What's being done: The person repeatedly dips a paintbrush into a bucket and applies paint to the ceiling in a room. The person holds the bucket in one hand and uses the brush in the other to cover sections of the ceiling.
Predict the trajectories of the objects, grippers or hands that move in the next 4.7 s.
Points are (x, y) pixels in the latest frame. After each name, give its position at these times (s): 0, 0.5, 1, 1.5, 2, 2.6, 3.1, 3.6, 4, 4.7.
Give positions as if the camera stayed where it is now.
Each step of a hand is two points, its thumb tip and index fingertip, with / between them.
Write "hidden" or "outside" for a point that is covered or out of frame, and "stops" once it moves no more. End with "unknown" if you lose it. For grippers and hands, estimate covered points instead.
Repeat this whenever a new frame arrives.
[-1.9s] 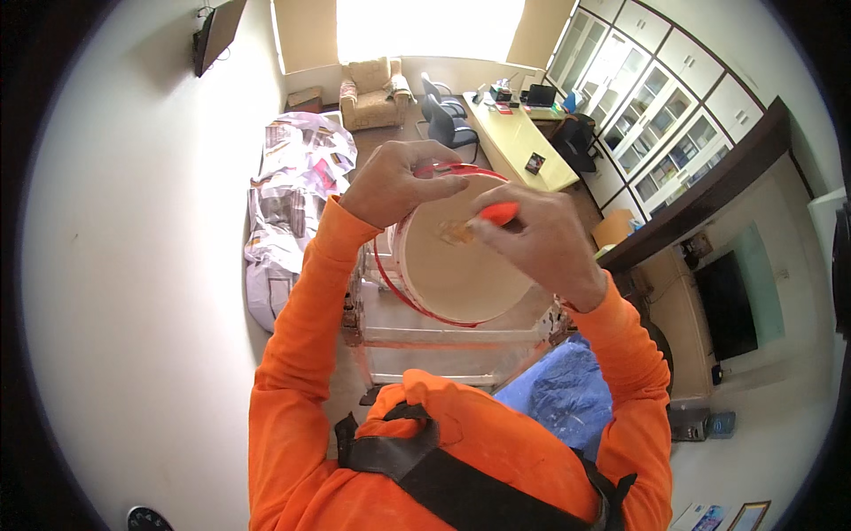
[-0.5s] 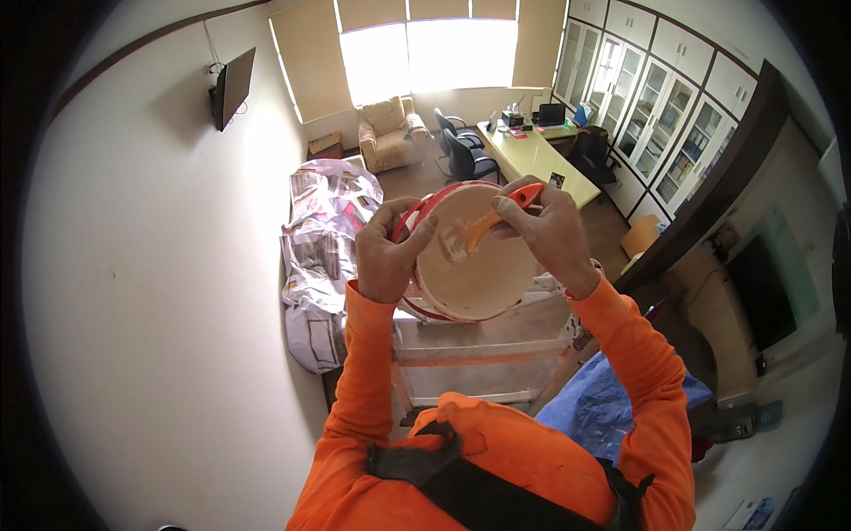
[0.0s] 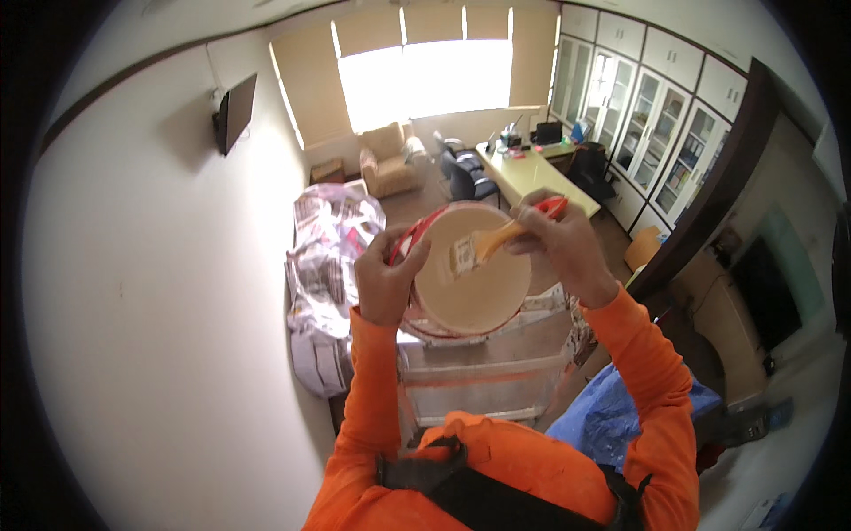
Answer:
red and white paint bucket: (465, 269) (470, 270) (449, 256) (449, 256) (453, 258) (452, 263) (443, 269) (444, 273) (445, 269) (442, 284)
paintbrush with orange handle: (499, 238) (501, 288) (522, 235) outside hidden hidden hidden hidden hidden (505, 254)
left hand: (425, 245)/(410, 230) (422, 248)/(412, 232) (392, 243)/(395, 237) (389, 241)/(396, 233) (399, 241)/(399, 232) (399, 244)/(392, 233) (389, 247)/(389, 239) (392, 247)/(393, 239) (393, 251)/(392, 236) (404, 254)/(399, 243)
right hand: (528, 213)/(523, 219) (501, 251)/(513, 266) (555, 216)/(545, 218) (725, 16)/outside unknown

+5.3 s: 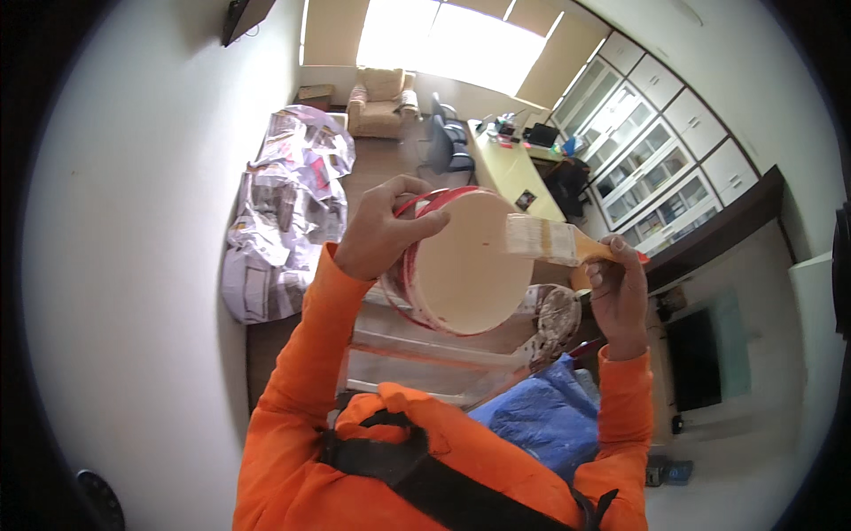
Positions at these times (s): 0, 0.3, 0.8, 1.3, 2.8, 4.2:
paintbrush with orange handle: (574, 247) (599, 234) hidden hidden hidden hidden
left hand: (444, 219)/(430, 198) (441, 217)/(428, 196) (436, 229)/(429, 210) (424, 236)/(420, 214) (415, 225)/(412, 207) (419, 229)/(409, 208)

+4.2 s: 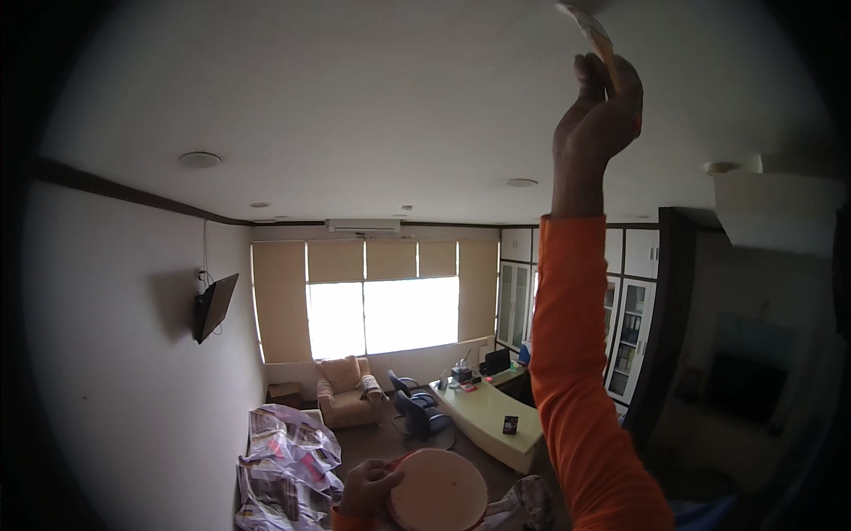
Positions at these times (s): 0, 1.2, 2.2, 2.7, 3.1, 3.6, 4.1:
red and white paint bucket: (437, 490) (433, 490) (431, 492) (430, 493) (436, 509) stops
paintbrush with orange handle: (602, 49) (612, 4) hidden (510, 119) (490, 353) (449, 499) (442, 498)
left hand: (400, 477)/(390, 468) (396, 472)/(386, 474) (394, 473)/(389, 474) (395, 475)/(386, 477) (404, 488)/(392, 487) (418, 486)/(406, 483) (415, 482)/(406, 480)
right hand: (624, 71)/(613, 58) (656, 23)/(635, 12) (749, 40)/(734, 26) (530, 131)/(523, 126) (544, 339)/(521, 335) (443, 502)/(453, 496) (443, 503)/(447, 499)

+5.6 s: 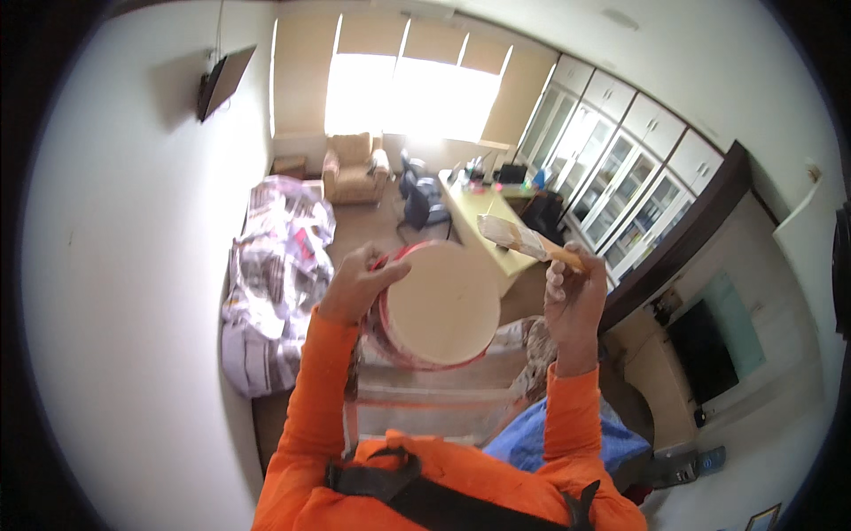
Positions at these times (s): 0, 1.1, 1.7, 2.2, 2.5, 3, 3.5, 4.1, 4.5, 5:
red and white paint bucket: (436, 304) (447, 295) (448, 292) (443, 288) (445, 287) (447, 289) (444, 280) (446, 283) (445, 284) (451, 275)

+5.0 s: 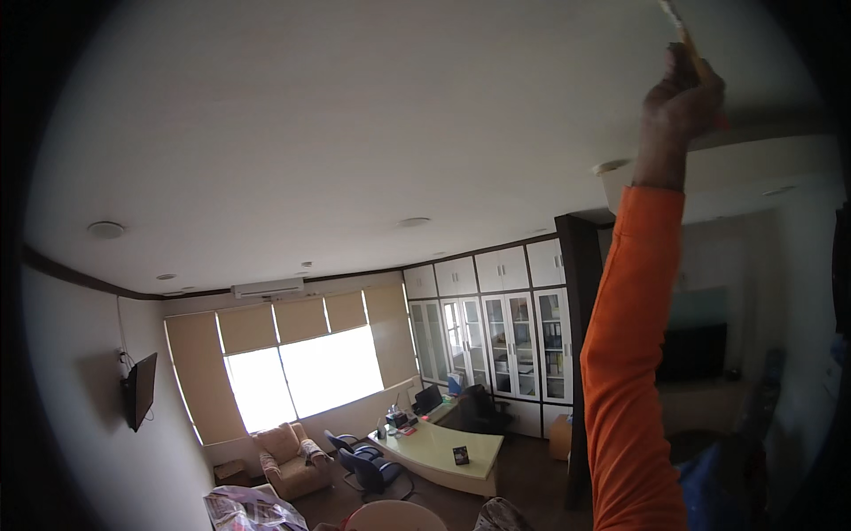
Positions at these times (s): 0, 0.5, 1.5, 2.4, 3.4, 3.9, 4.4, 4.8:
red and white paint bucket: (395, 518) (391, 522) outside outside outside outside (373, 525) outside
paintbrush with orange handle: (687, 42) (635, 51) (407, 402) outside (409, 514) (431, 418) outside (467, 36)
left hand: (349, 530)/outside outside (347, 529)/outside outside outside outside (331, 525)/(332, 530) (331, 526)/outside
right hand: (701, 63)/(686, 50) (664, 63)/(658, 59) (439, 370)/(438, 391) outside (401, 501)/(415, 506) (459, 404)/(446, 411) (622, 4)/(618, 17) (484, 43)/(482, 58)

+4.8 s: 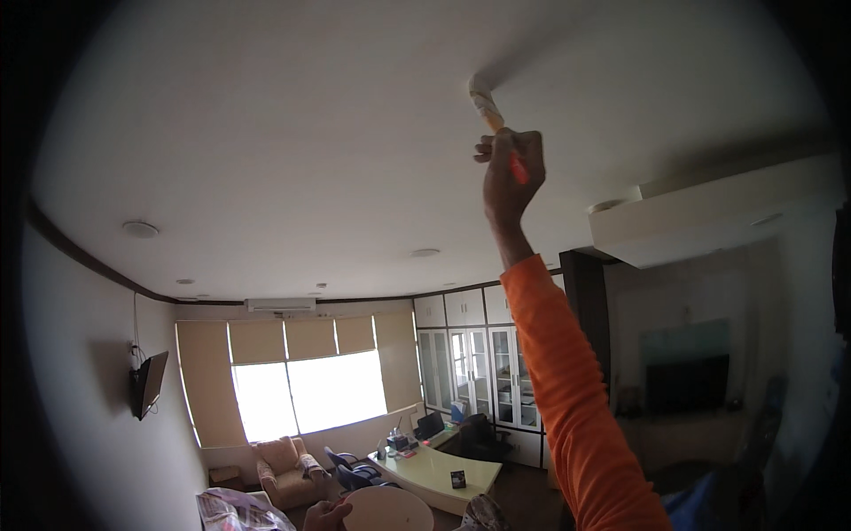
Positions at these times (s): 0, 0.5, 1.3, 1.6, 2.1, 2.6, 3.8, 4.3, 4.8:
red and white paint bucket: (387, 511) (390, 508) (393, 508) (389, 508) (389, 514) (391, 512) (394, 521) stops
paintbrush with orange handle: (495, 122) (588, 62) (558, 80) (686, 19) (497, 136) (494, 131) (407, 248) (404, 511) outside
left hand: (349, 502)/(347, 512) (351, 504)/(351, 510) (353, 506)/(353, 516) (350, 504)/(349, 515) (351, 502)/(348, 510) (353, 503)/(346, 505) (361, 511)/(354, 509) stops
right hand: (506, 128)/(504, 138) (598, 66)/(596, 78) (566, 84)/(568, 96) (711, 28)/(708, 31) (504, 143)/(505, 150) (500, 143)/(507, 148) (419, 254)/(416, 244) (410, 515)/(406, 512) outside/(396, 530)

